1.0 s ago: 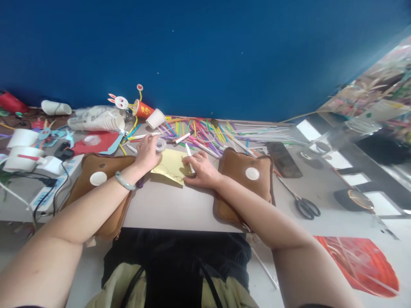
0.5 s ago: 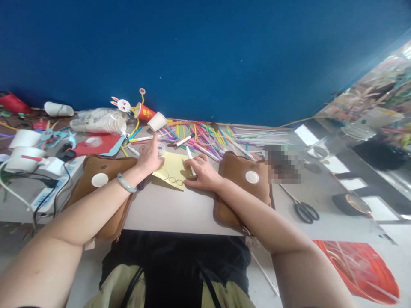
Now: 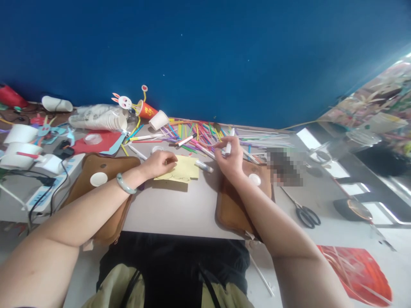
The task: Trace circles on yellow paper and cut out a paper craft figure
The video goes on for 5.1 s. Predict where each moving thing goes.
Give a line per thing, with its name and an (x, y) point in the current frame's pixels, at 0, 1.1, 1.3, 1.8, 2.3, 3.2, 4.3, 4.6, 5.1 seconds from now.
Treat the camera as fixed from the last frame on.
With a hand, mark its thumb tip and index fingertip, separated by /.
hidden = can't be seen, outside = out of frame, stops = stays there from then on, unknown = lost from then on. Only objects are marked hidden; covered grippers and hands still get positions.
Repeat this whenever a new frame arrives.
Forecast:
white marker pen: (230, 142) (172, 131) (183, 127) (187, 147) (204, 148) (198, 150) (197, 152) (206, 143) (201, 161)
left hand: (175, 164)/(176, 164) (175, 165)/(177, 167) (175, 160)/(176, 161) (178, 156)/(175, 163) (174, 148)/(173, 154) (172, 148)/(172, 153) (177, 153)/(175, 157) (180, 157)/(178, 152) (171, 169)/(177, 161)
right hand: (217, 151)/(219, 140) (174, 144)/(168, 139) (174, 140)/(177, 131) (180, 160)/(180, 158) (199, 138)/(193, 144) (186, 148)/(191, 152) (187, 146)/(195, 153) (195, 138)/(198, 144) (198, 165)/(196, 161)

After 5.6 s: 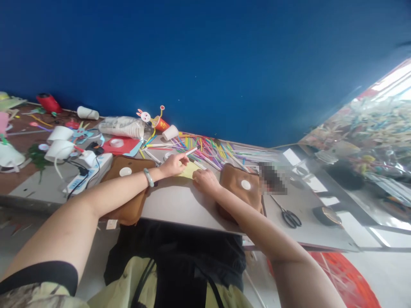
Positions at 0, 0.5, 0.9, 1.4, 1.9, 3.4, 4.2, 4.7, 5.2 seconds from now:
yellow paper sheet: (189, 171) (202, 162) (175, 189) (159, 194) (123, 192) (204, 164) (196, 159) (188, 151) (185, 152)
black-handled scissors: (286, 214) (286, 214) (286, 214) (286, 214) (286, 214) (303, 218) (205, 204) (197, 199) (193, 197)
left hand: (184, 167)/(188, 163) (181, 169)/(179, 162) (184, 205)/(179, 201) (153, 201)/(154, 193) (117, 198)/(119, 183) (198, 159)/(195, 157) (188, 163)/(187, 157) (189, 156)/(186, 151) (185, 153)/(184, 153)
right hand: (196, 181)/(194, 180) (202, 175)/(199, 172) (177, 204)/(178, 204) (172, 225)/(179, 216) (202, 210)/(201, 212) (302, 224)/(306, 228) (201, 211)/(200, 215) (197, 205)/(190, 210) (194, 203)/(185, 208)

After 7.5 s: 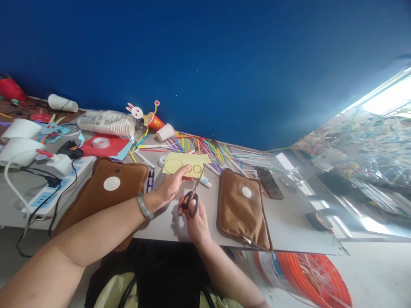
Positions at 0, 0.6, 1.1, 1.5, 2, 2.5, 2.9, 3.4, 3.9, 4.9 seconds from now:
yellow paper sheet: hidden (187, 164) (188, 165) (188, 165) (189, 164) (190, 163) (190, 163) (194, 163) (198, 164) (206, 175)
black-handled scissors: (194, 192) (195, 195) (196, 196) (195, 197) (196, 199) (197, 200) (197, 201) (204, 206) (205, 210) (213, 214)
right hand: (193, 198)/(183, 205) (195, 199)/(186, 207) (194, 200)/(187, 209) (192, 201)/(187, 210) (192, 202)/(188, 212) (194, 204)/(189, 214) (195, 205)/(190, 216) (201, 212)/(200, 222) (204, 216)/(201, 226) (214, 222)/(214, 233)

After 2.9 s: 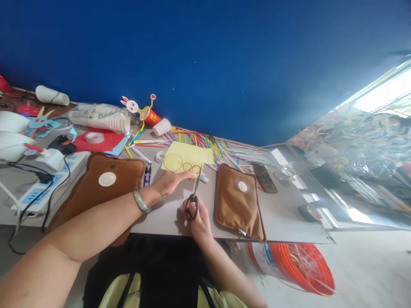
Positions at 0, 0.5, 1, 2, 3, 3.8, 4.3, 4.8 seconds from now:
yellow paper sheet: (187, 157) (191, 157) (195, 158) (204, 170) (207, 176) (207, 177) (207, 177) (205, 181)
black-handled scissors: (195, 195) (201, 200) (202, 204) (210, 208) (211, 214) (210, 215) (208, 212) (206, 210)
left hand: (195, 172)/(195, 169) (195, 174)/(195, 174) (197, 177)/(197, 173) (199, 192)/(204, 179) (196, 198)/(201, 188) unknown
right hand: (192, 199)/(188, 210) (198, 206)/(198, 216) (202, 210)/(198, 220) (211, 215)/(211, 226) (211, 222)/(216, 231) (208, 221)/(214, 232) (208, 219)/(212, 229) (207, 216)/(207, 227)

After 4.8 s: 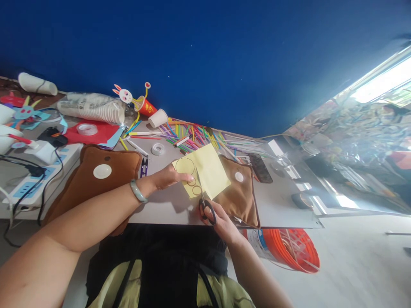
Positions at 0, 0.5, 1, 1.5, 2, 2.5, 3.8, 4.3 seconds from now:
black-handled scissors: (204, 199) (202, 197) (203, 195) (202, 194) (200, 191) (199, 189) (201, 185) (204, 172)
left hand: (195, 179)/(198, 171) (195, 181)/(199, 172) (196, 183)/(201, 173) (195, 186)/(201, 175) (194, 186)/(200, 177) (192, 187)/(199, 178) (180, 159)/(179, 150) (175, 152)/(173, 147)
right hand: (204, 205)/(204, 216) (203, 202)/(204, 213) (202, 200)/(202, 211) (201, 198)/(202, 211) (199, 194)/(201, 208) (199, 191)/(203, 204) (203, 190)/(201, 188) (204, 180)/(207, 182)

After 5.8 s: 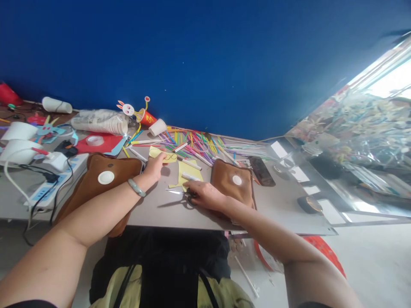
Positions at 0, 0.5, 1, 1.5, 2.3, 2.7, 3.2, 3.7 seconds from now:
yellow paper strip with traced circles: (162, 155) (174, 161) (180, 171) (180, 170) (171, 162) (174, 165) stops
black-handled scissors: (184, 195) (199, 157) (194, 158) (193, 159) (190, 170) (187, 171) stops
left hand: (167, 154)/(165, 152) (178, 161)/(176, 153) (186, 173)/(185, 157) (185, 164)/(184, 163) (175, 154)/(173, 157) (177, 157)/(176, 159) stops
right hand: (192, 199)/(184, 191) (188, 158)/(195, 161) (184, 163)/(186, 167) (183, 163)/(188, 167) (183, 177)/(190, 176) (184, 179)/(189, 181) stops

